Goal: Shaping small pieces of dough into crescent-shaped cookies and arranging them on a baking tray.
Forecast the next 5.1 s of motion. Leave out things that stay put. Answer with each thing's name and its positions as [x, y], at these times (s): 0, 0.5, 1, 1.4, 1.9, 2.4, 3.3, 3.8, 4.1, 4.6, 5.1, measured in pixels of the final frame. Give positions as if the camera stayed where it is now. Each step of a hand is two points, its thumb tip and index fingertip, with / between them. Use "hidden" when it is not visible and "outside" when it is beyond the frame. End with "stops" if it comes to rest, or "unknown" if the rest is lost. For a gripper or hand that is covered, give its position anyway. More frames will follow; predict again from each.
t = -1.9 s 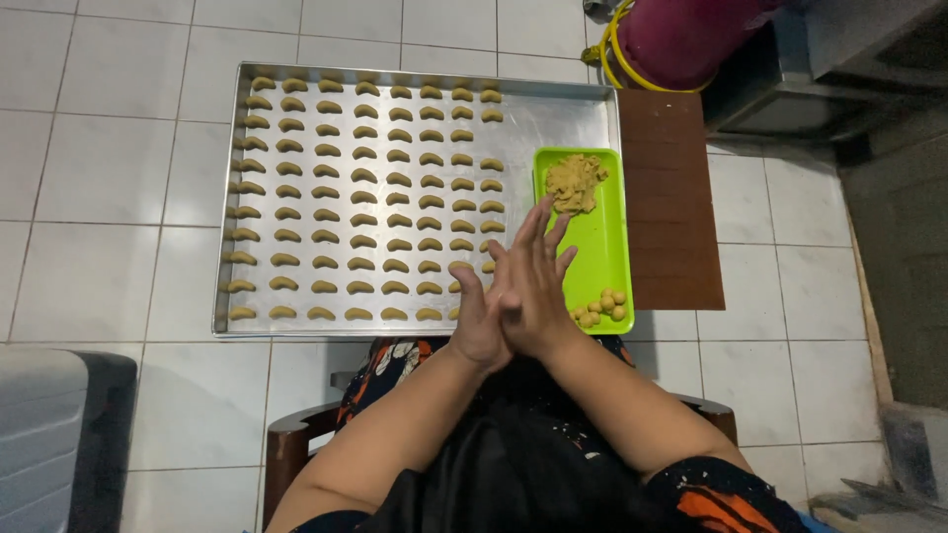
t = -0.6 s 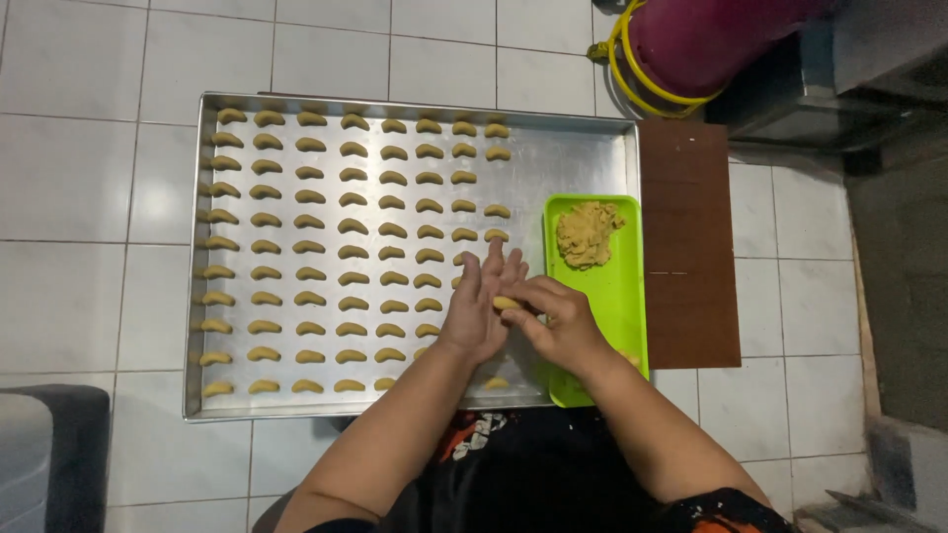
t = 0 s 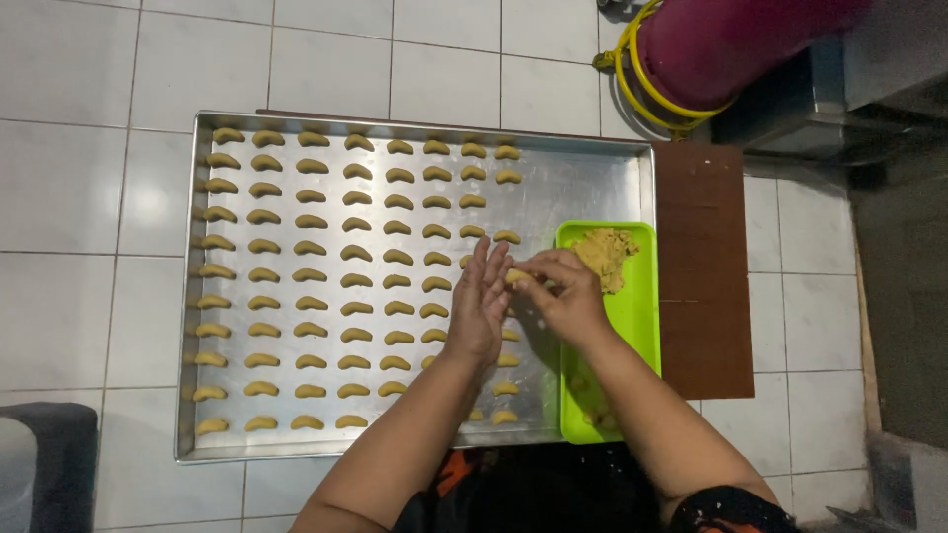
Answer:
small piece of cookie dough: [515, 275] [508, 209] stops
small piece of cookie dough: hidden [577, 382] [577, 382] [577, 382] [526, 406] hidden hidden hidden hidden hidden hidden
left hand: [470, 256]/[483, 238] [469, 254]/[470, 241] [461, 258]/[462, 244] [485, 288]/[495, 274] [508, 334]/[546, 331] [461, 403]/[565, 372] [471, 445]/[592, 411] [473, 448]/[605, 447] [465, 459]/[612, 460] [464, 430]/[593, 399] [463, 416]/[573, 414]
right hand: [519, 280]/[521, 264] [517, 214]/[516, 200] [526, 218]/[529, 198] [581, 376]/[572, 353] [511, 412]/[512, 391] [536, 447]/[567, 343] [533, 519]/[590, 362] outside/[529, 424] [531, 500]/[586, 359] [505, 519]/[556, 378] outside/[519, 430]

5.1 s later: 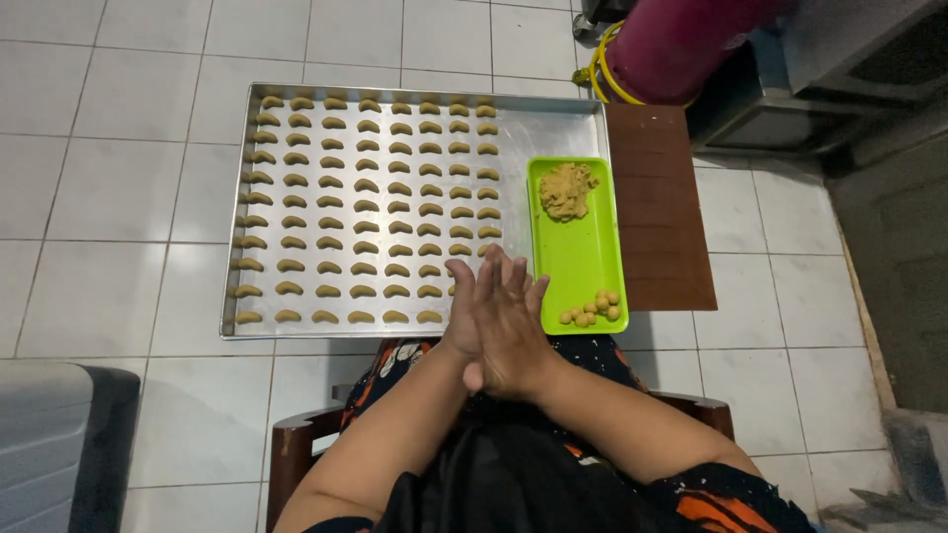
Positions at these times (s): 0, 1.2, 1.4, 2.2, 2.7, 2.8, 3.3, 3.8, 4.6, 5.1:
small piece of cookie dough: hidden hidden hidden [512, 218] [522, 155] [530, 133] [515, 118] stops
left hand: [443, 255]/[528, 251] [447, 237]/[540, 220] [448, 230]/[540, 220] [486, 184]/[511, 191] [480, 164]/[495, 171] [490, 172]/[502, 180] [498, 186]/[506, 191] [499, 203]/[504, 207] [508, 248]/[521, 253] [493, 241]/[564, 258]
right hand: [460, 395]/[488, 269] [485, 292]/[517, 222] [479, 289]/[516, 218] [512, 241]/[508, 226] [526, 171]/[529, 162] [532, 148]/[538, 138] [524, 132]/[525, 124] [539, 190]/[539, 182] [553, 306]/[549, 300] [524, 285]/[519, 232]

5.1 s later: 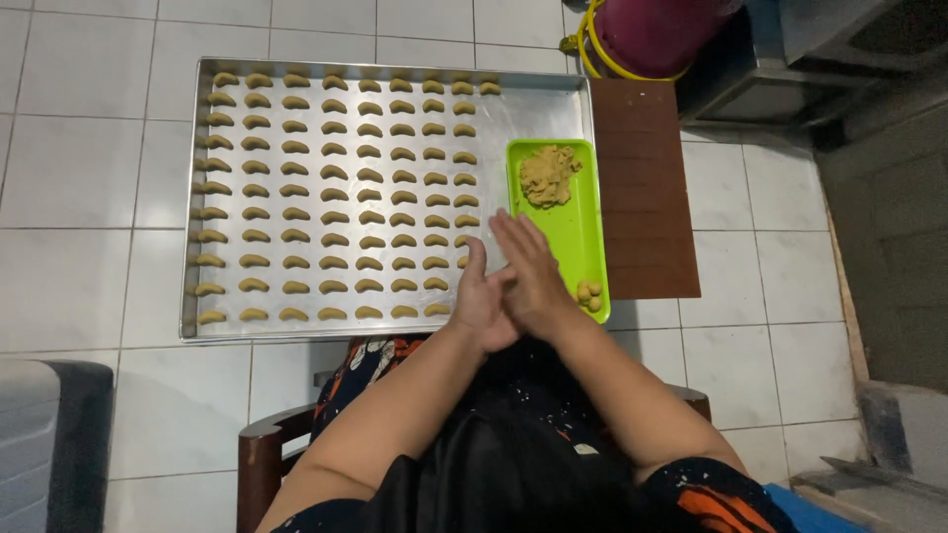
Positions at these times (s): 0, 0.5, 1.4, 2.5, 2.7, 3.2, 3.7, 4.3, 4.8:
small piece of cookie dough: hidden hidden hidden hidden hidden hidden hidden [487, 208] [488, 176]
left hand: [467, 236]/[543, 251] [434, 240]/[504, 241] [427, 237]/[524, 227] [432, 234]/[508, 210] [438, 250]/[504, 225] [479, 333]/[501, 216] [436, 227]/[508, 199] [440, 183]/[490, 186] [472, 144]/[479, 144]
right hand: [501, 281]/[495, 225] [457, 364]/[475, 254] [497, 290]/[533, 214] [475, 353]/[492, 231] [501, 259]/[534, 179] [487, 287]/[513, 206] [499, 272]/[495, 203] [486, 232]/[487, 209] [490, 200]/[487, 189]

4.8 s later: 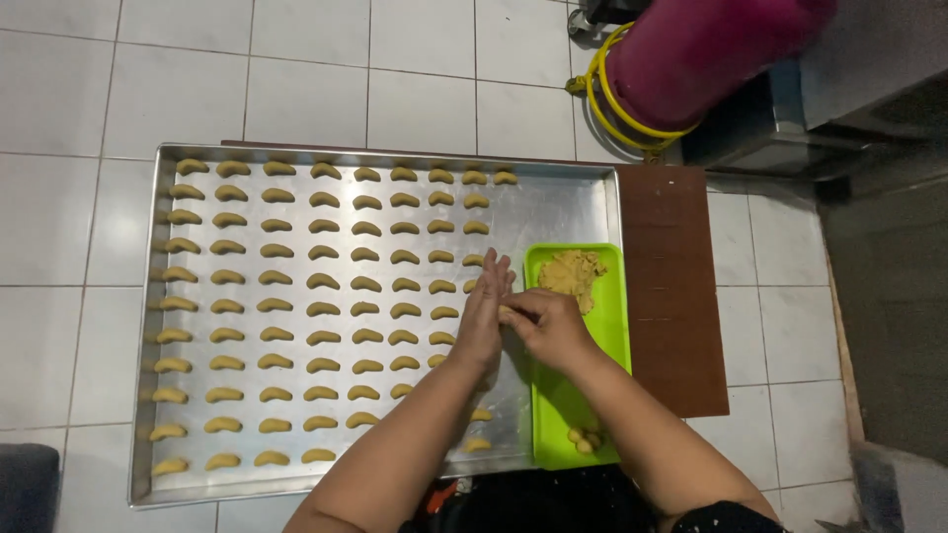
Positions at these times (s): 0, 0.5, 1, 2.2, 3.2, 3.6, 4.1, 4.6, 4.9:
small piece of cookie dough: [504, 309] [506, 202] stops
small piece of cookie dough: [583, 447] [583, 447] hidden [567, 380] [531, 472] [509, 527] hidden hidden hidden
green plastic tray: [579, 355] [579, 355] [576, 353] [581, 311] stops
left hand: [485, 270]/[490, 251] [489, 276]/[488, 267] [544, 369]/[525, 337] [523, 328]/[518, 308] [414, 427]/[523, 383] [426, 455]/[546, 405] [424, 491]/[527, 414] [445, 465]/[531, 393] [421, 487]/[517, 400]
right hand: [501, 316]/[498, 304] [512, 207]/[514, 195] [566, 262]/[569, 249] [568, 394]/[571, 365] outside/[505, 441] outside/[514, 423] outside/[569, 393] outside/[568, 392] outside/[558, 398]

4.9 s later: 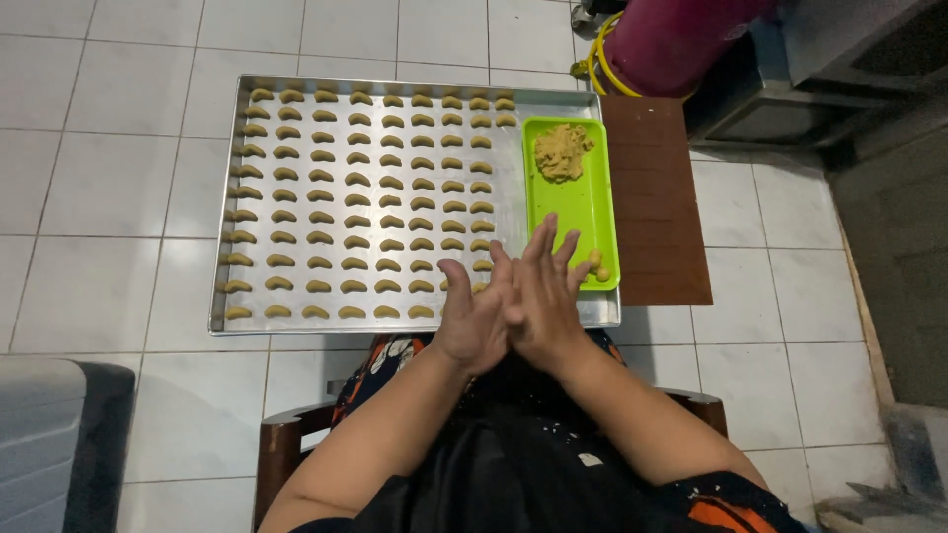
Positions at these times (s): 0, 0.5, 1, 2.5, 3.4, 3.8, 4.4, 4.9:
small piece of cookie dough: hidden hidden hidden [506, 273] [506, 138] stops
left hand: [429, 265]/[510, 241] [453, 275]/[520, 229] [479, 327]/[532, 216] [495, 220]/[526, 214] [510, 199]/[516, 212] [513, 201]/[518, 214] [508, 217]/[513, 224] [498, 230]/[527, 234]
right hand: [506, 320]/[541, 226] [521, 275]/[553, 198] [522, 277]/[550, 199] [507, 286]/[505, 269] [513, 154]/[519, 145] [512, 160]/[513, 151] [561, 270]/[558, 258] [543, 255]/[550, 242]

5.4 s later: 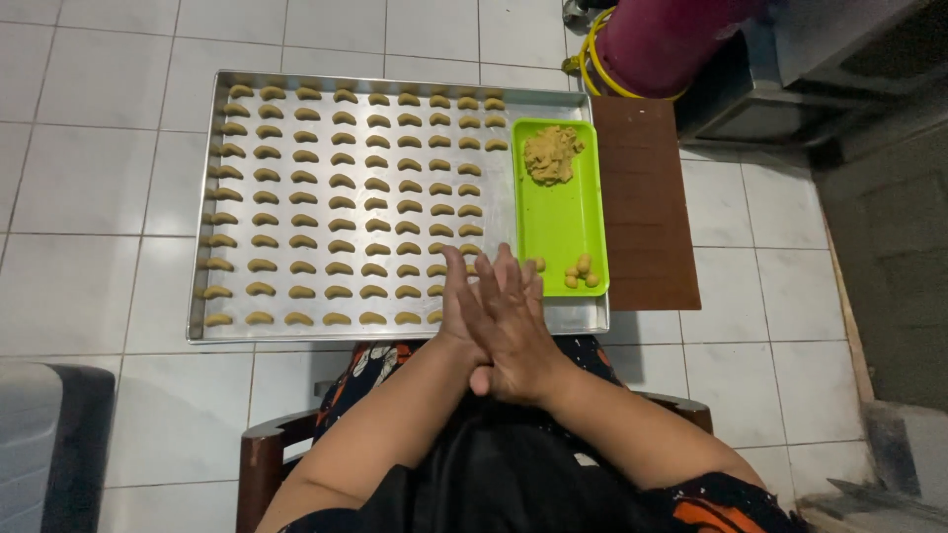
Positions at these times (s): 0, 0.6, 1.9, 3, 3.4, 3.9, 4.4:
small piece of cookie dough: hidden hidden hidden hidden hidden [490, 307] [494, 286]
left hand: [437, 248]/[512, 246] [440, 267]/[528, 253] [431, 272]/[511, 237] [422, 279]/[530, 216] [427, 273]/[527, 222] [415, 238]/[523, 213] [441, 240]/[481, 228]
right hand: [466, 390]/[454, 287] [502, 302]/[541, 209] [489, 324]/[531, 215] [506, 299]/[546, 207] [509, 290]/[543, 207] [472, 293]/[525, 212] [491, 295]/[491, 275]

